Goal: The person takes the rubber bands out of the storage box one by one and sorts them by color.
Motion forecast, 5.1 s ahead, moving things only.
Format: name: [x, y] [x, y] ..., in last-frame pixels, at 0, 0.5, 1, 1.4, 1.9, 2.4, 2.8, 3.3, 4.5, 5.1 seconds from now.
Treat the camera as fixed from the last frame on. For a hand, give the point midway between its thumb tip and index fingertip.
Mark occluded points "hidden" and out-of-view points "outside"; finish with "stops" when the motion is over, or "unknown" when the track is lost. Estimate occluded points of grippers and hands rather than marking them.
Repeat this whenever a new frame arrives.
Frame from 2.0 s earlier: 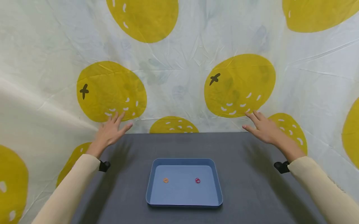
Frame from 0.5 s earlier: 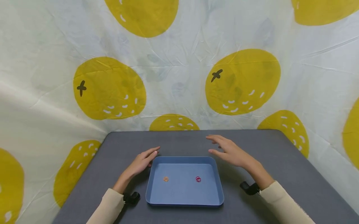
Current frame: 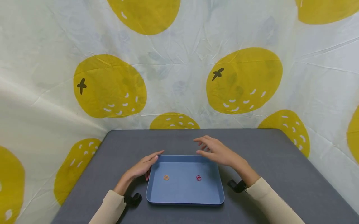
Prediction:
orange rubber band: hidden hidden hidden hidden hidden hidden [166, 177] [167, 175] [167, 170] [182, 160]
right hand: [198, 148] [184, 154] [170, 165] [169, 173] [168, 177] [169, 176] [169, 176] [169, 175] [171, 169] [186, 160]

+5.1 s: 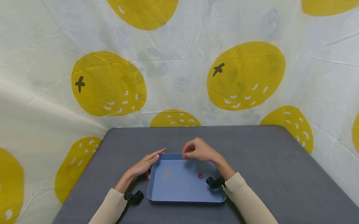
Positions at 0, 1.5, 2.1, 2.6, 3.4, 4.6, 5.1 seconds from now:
orange rubber band: [183, 157] [238, 153] [238, 159] stops
right hand: [187, 158] [243, 153] [242, 158] [241, 158] [239, 153] [207, 150] [181, 160]

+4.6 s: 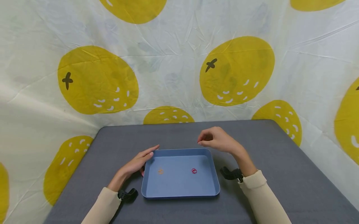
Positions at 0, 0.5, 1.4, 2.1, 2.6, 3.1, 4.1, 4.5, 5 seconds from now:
orange rubber band: hidden hidden hidden [161, 169] [162, 164] [173, 157] [204, 150] [214, 147] [221, 151]
right hand: [200, 145] [175, 157] [162, 170] [164, 168] [166, 165] [177, 158] [208, 151] [219, 148] [227, 151]

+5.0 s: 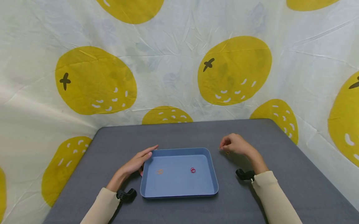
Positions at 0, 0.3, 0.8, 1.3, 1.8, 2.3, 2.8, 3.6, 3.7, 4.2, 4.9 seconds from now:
right hand: [225, 150] [227, 152] [227, 153] [228, 152] [228, 148] [220, 145] [211, 147] [195, 154] [192, 154] [183, 156] [173, 161]

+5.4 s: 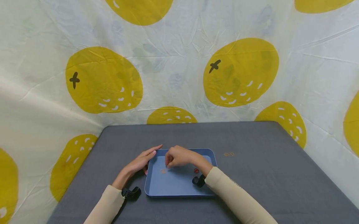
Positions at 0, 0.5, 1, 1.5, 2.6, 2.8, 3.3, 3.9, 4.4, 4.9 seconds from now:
orange rubber band: hidden hidden [165, 170] [166, 169] [180, 158] [186, 157] [201, 153] [215, 148] [224, 146] [233, 147]
right hand: [170, 167] [167, 171] [169, 170] [169, 168] [184, 159] [190, 157] [205, 154] [219, 149] [229, 147] [238, 147]

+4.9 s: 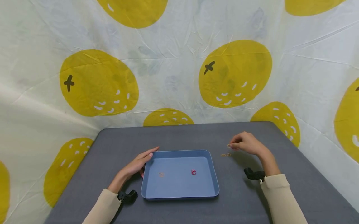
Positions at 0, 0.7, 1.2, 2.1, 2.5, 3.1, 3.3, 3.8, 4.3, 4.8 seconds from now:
orange rubber band: [228, 147] [233, 152] stops
right hand: [234, 147] [240, 153] [240, 155] [241, 152] [238, 146] [233, 141] [230, 140] [222, 142] [208, 147] [188, 152]

